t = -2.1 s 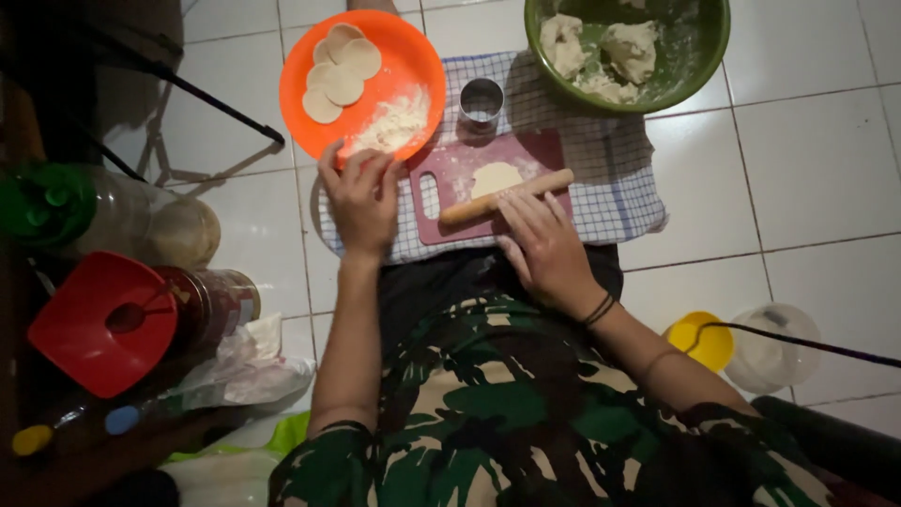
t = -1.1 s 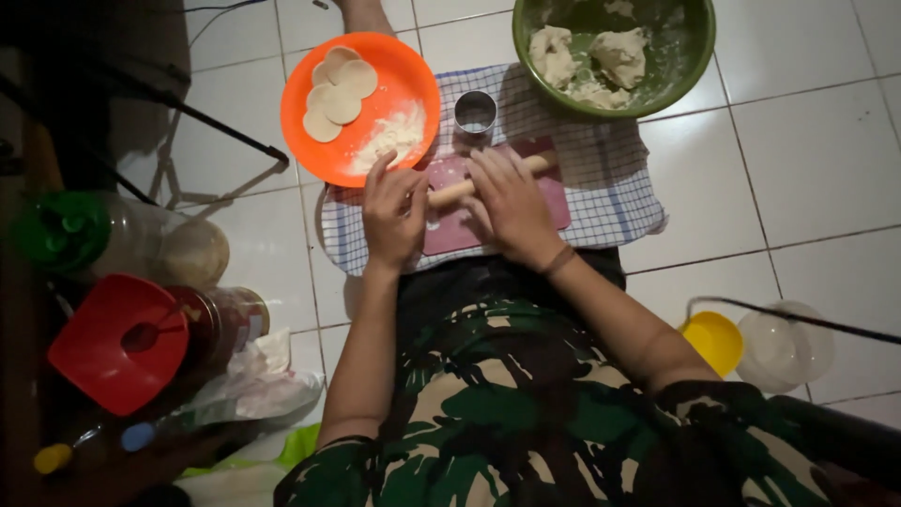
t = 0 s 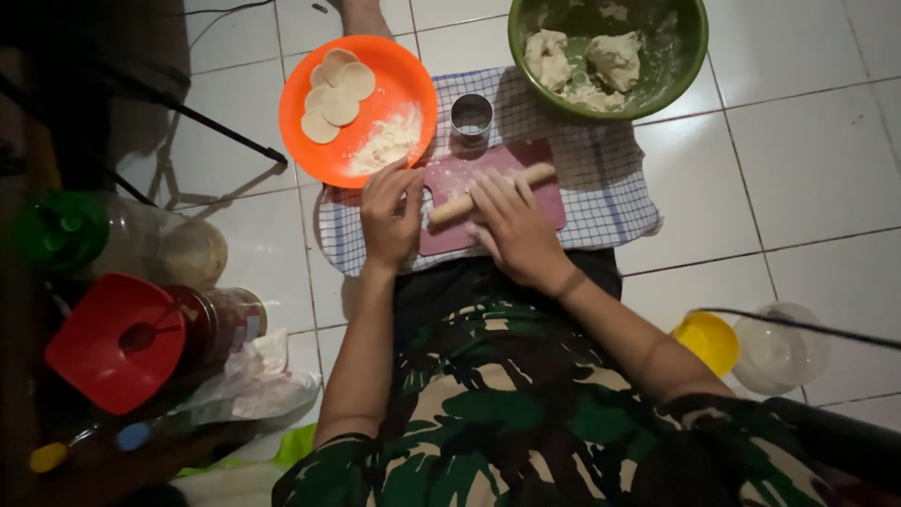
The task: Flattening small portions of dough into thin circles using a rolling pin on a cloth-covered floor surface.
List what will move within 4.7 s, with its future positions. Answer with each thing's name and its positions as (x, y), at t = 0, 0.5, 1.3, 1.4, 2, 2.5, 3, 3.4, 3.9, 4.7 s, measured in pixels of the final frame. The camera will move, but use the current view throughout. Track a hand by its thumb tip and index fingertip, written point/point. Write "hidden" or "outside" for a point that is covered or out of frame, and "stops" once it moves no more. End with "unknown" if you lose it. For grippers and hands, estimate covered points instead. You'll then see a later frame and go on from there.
wooden rolling pin: (491, 193) (499, 209) (492, 201) (486, 189) (508, 229) (576, 143) (585, 144) stops
small flattened dough piece: (487, 183) (487, 183) (487, 183) (487, 183) (487, 183) (487, 183) (489, 200) (489, 211) (496, 216) (495, 186)
round metal dough cutter: (472, 118) (475, 120) (475, 97) stops
left hand: (424, 181)/(424, 172) (467, 139)/(461, 141) (455, 128)/(446, 113) (435, 149)/(428, 141) (420, 175)/(415, 169) (428, 177)/(423, 173) stops
right hand: (469, 232)/(469, 186) (484, 259)/(485, 209) (476, 240)/(475, 194) (464, 210)/(462, 170) (510, 235)/(498, 215) (574, 167)/(587, 157) (487, 206)/(496, 171) (486, 212)/(496, 185) (508, 203)/(512, 193) (507, 189)/(493, 147)

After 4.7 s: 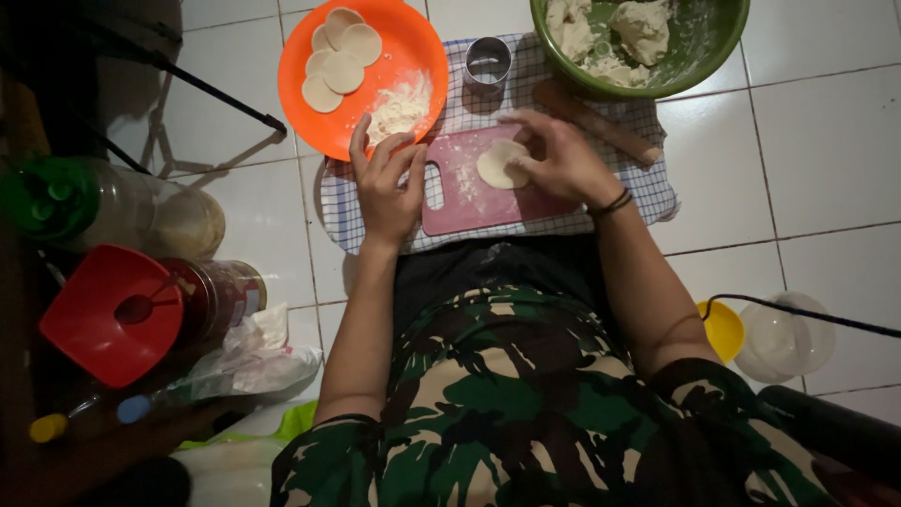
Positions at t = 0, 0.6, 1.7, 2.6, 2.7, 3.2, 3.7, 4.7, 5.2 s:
wooden rolling pin: (597, 121) (597, 121) (523, 167) (563, 147) (561, 146) (502, 175) (494, 161) (492, 159) (491, 181)
small flattened dough piece: (503, 163) (496, 181) (498, 184) (501, 177) (501, 178) hidden hidden hidden (489, 170)
left hand: (429, 150)/(426, 148) (429, 152)/(426, 149) (473, 189)/(461, 149) (528, 194)/(512, 160) (521, 197)/(505, 155) (452, 176)/(445, 170) (428, 163)/(424, 156) stops
right hand: (513, 168)/(500, 123) (511, 205)/(505, 190) (526, 191)/(525, 166) (553, 159)/(564, 138) (555, 159)/(565, 138) (483, 203)/(479, 165) (475, 171)/(475, 133) (463, 178)/(473, 125) (466, 230)/(472, 170)

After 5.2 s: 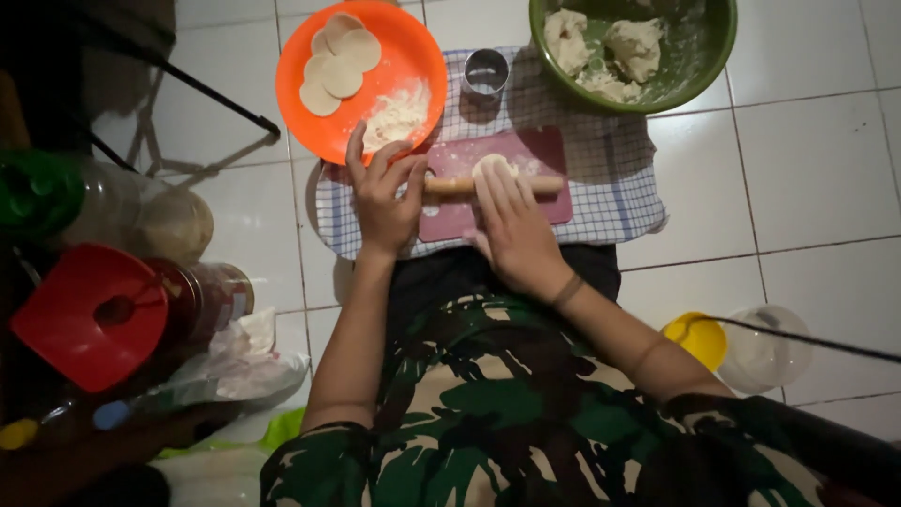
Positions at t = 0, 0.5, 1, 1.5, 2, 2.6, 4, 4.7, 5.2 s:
wooden rolling pin: (494, 186) (493, 196) (496, 183) (495, 173) (496, 166) (495, 161) (496, 182) (499, 201) (492, 175)
right hand: (468, 234)/(475, 174) (465, 257)/(476, 195) (472, 222)/(479, 170) (465, 197)/(476, 143) (461, 182)/(479, 129) (464, 175)/(478, 122) (474, 217)/(479, 164) (474, 272)/(489, 203) (466, 206)/(470, 151)

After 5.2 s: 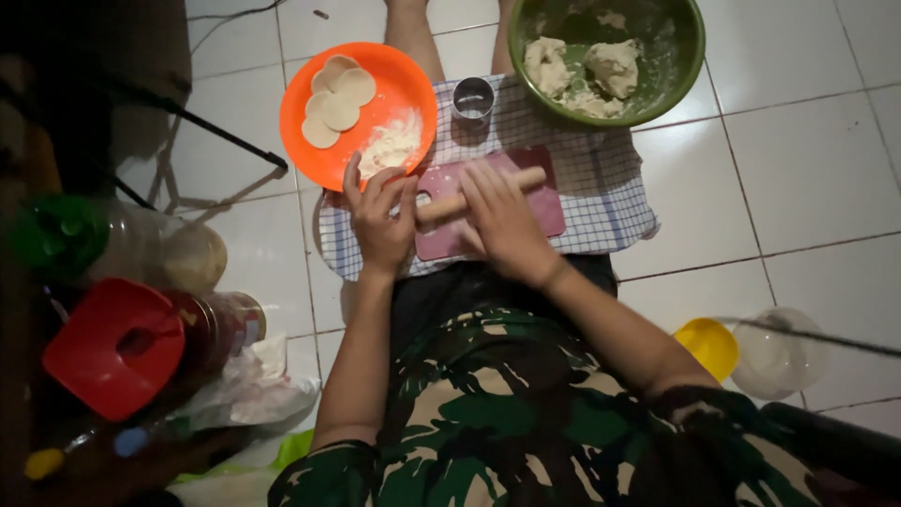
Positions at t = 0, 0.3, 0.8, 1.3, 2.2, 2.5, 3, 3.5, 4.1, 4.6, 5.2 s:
wooden rolling pin: (481, 196) (487, 214) (491, 223) (483, 197) (496, 219) (480, 186) (490, 205) (499, 221) (547, 175) (576, 160) (574, 161)
left hand: (417, 183)/(415, 182) (422, 186)/(421, 183) (424, 188)/(422, 187) (422, 187)/(420, 186) (423, 186)/(422, 186) (424, 186)/(421, 185) (428, 184)/(424, 187) (427, 184)/(425, 185) (450, 199)/(444, 192) (518, 223)/(500, 181) (511, 234)/(519, 183)
right hand: (458, 227)/(459, 174) (467, 268)/(475, 207) (472, 287)/(482, 224) (462, 226)/(464, 175) (486, 283)/(491, 220) (455, 210)/(459, 153) (474, 243)/(479, 190) (494, 283)/(496, 223) (544, 186)/(540, 170) (568, 168)/(574, 147) (567, 169)/(574, 150)

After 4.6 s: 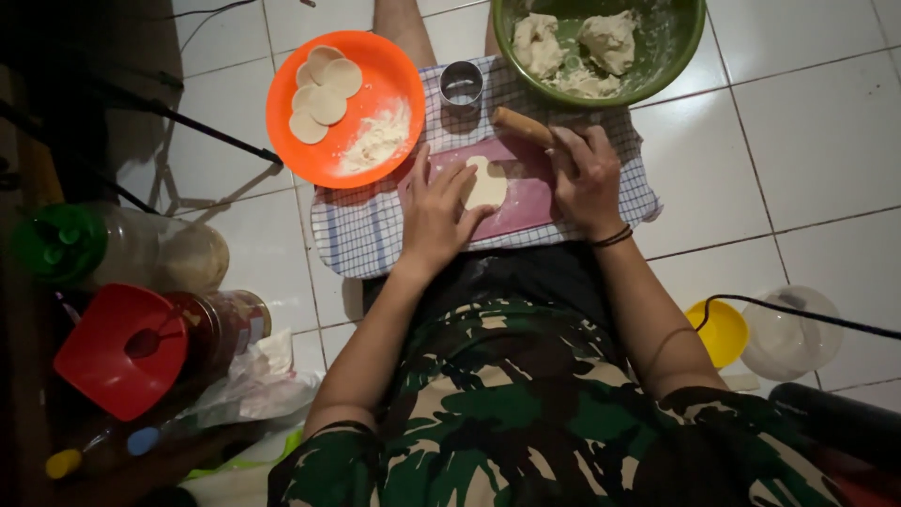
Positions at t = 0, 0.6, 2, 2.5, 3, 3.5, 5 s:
wooden rolling pin: (553, 141) (551, 142) (478, 187) (470, 171) (467, 172) (473, 183) (472, 193)
left hand: (498, 209)/(477, 168) (493, 220)/(497, 168) (410, 193)/(410, 186) (401, 187)/(402, 176) (401, 259)/(427, 198) (410, 175)/(406, 146) (370, 165)/(375, 149)
right hand: (545, 149)/(550, 128) (545, 150)/(550, 131) (475, 205)/(461, 186) (449, 189)/(456, 145) (446, 199)/(455, 149) (453, 210)/(456, 159) (460, 259)/(464, 195)

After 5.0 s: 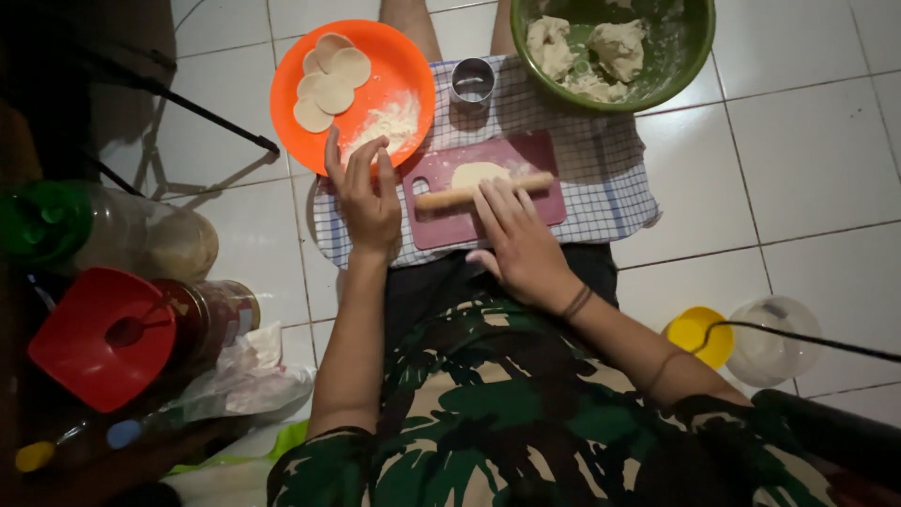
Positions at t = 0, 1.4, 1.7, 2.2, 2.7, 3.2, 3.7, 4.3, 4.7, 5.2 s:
wooden rolling pin: (483, 192) (480, 167) (485, 192) (484, 181) (484, 199) (527, 165) (579, 138) stops
small flattened dough piece: (479, 179) (479, 179) (479, 179) (479, 179) (479, 179) (479, 179) (479, 179) (498, 182) (495, 184) (487, 188)
left hand: (384, 157)/(389, 141) (386, 158)/(396, 151) (386, 157)/(396, 149) (387, 155)/(397, 148) (390, 157)/(399, 149) (392, 158)/(401, 153) (477, 213)/(462, 171) (511, 206)/(506, 165) (515, 204)/(509, 166) (470, 114)/(464, 98)
right hand: (466, 257)/(474, 193) (460, 199)/(469, 140) (467, 258)/(478, 193) (467, 232)/(476, 174) (501, 212)/(499, 183) (538, 177)/(540, 172) (591, 173)/(601, 162) (590, 177)/(601, 167) (582, 177)/(598, 165) (580, 166)/(587, 141)

